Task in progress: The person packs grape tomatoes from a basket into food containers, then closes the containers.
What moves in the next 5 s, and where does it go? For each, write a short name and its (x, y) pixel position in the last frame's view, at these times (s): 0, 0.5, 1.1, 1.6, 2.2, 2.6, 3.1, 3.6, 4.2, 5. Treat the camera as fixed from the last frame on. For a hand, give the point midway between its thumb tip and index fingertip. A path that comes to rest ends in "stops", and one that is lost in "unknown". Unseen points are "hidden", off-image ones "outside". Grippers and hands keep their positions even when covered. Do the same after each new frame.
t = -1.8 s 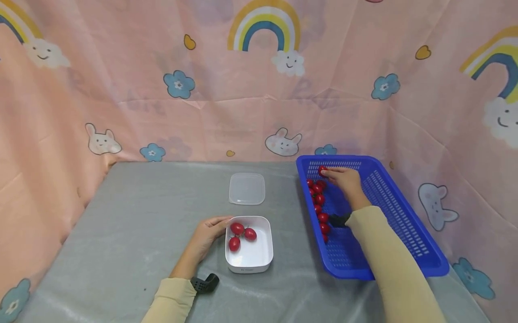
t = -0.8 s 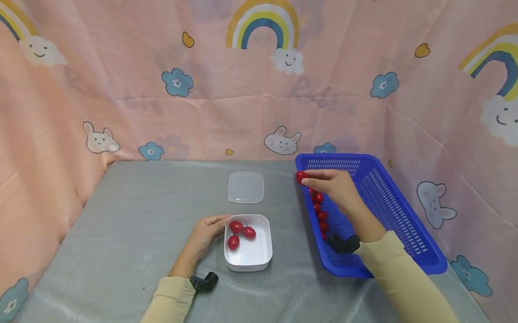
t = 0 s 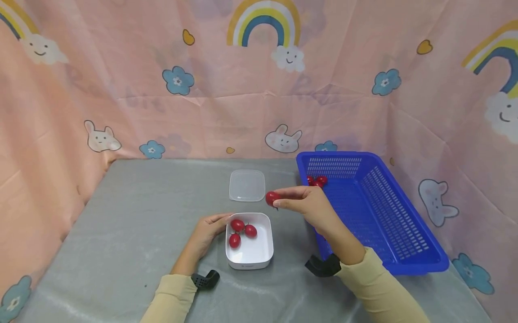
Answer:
red grape tomato: (273, 198) (261, 212) (251, 220) (245, 226) (243, 232) (243, 234) (243, 234) (242, 233) (248, 237) (248, 237)
right hand: (282, 196) (270, 209) (258, 220) (252, 225) (251, 231) (251, 234) (250, 235) (250, 230) (260, 209) (309, 181)

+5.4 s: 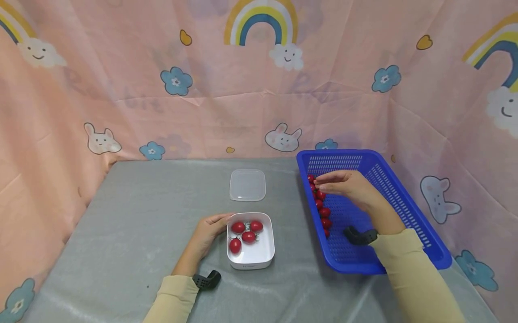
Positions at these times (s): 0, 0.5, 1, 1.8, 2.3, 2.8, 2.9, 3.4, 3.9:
red grape tomato: (325, 212) (325, 212) (325, 212) (323, 209) (326, 190) (310, 185) (301, 189) (277, 199) (263, 214)
right hand: (324, 183) (329, 200) (329, 208) (329, 207) (332, 186) (314, 182) (308, 186) (283, 197) (268, 212)

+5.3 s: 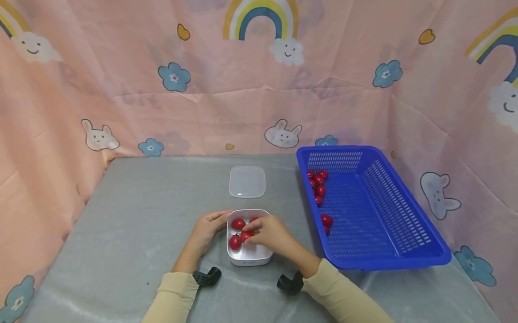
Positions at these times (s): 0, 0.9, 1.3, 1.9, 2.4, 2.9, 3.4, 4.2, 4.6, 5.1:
red grape tomato: (327, 220) (327, 220) (327, 220) (327, 220) (327, 220) (327, 220) (327, 220) (324, 214) (327, 195) (302, 192)
right hand: (252, 236) (250, 234) (259, 220) (311, 191) (328, 194) (333, 203) (330, 209) (328, 211) (333, 192) (308, 189)

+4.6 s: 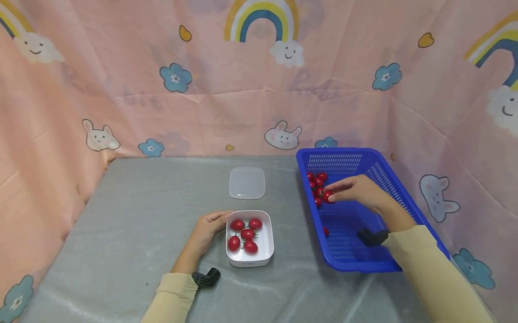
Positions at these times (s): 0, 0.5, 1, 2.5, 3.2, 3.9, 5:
red grape tomato: (327, 196) (302, 193) (269, 197) (238, 228) stops
right hand: (332, 194) (308, 190) (276, 194) (243, 229) (251, 207) (304, 168) (328, 208)

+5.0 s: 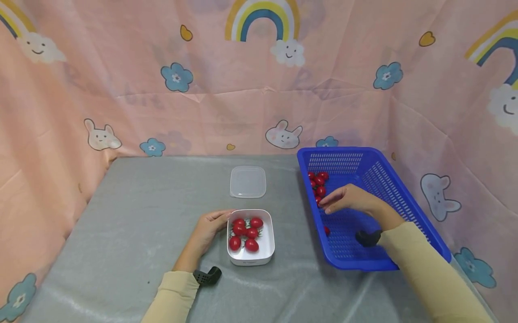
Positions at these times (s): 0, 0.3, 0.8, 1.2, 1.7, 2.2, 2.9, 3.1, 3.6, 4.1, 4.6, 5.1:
red grape tomato: (327, 231) (327, 231) (327, 231) (326, 226) (327, 218) (323, 190) (275, 206) (265, 215) (253, 230) (247, 236) (256, 246) (256, 246)
right hand: (329, 207) (327, 218) (328, 227) (331, 229) (332, 217) (331, 190) (283, 203) (272, 214) (256, 231) (253, 236) (255, 224) (273, 199)

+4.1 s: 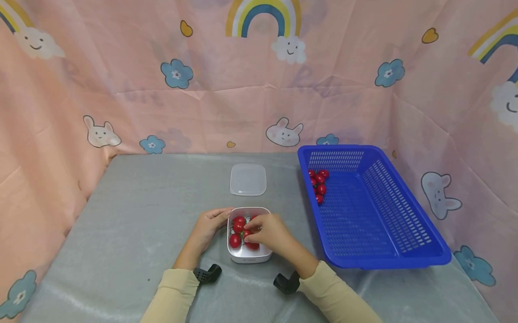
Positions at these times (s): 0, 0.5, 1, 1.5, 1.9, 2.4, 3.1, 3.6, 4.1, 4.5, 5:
red grape tomato: (248, 234) (256, 244) stops
red grape tomato: (320, 198) (320, 198) (320, 198) (320, 198) (320, 198) (320, 198) (320, 196) (319, 191) (318, 175) (294, 179) (271, 190)
right hand: (253, 234) (255, 222) (274, 197) (305, 170) (320, 170) (323, 180) (322, 196) (323, 192) (323, 173) (299, 179) (277, 189)

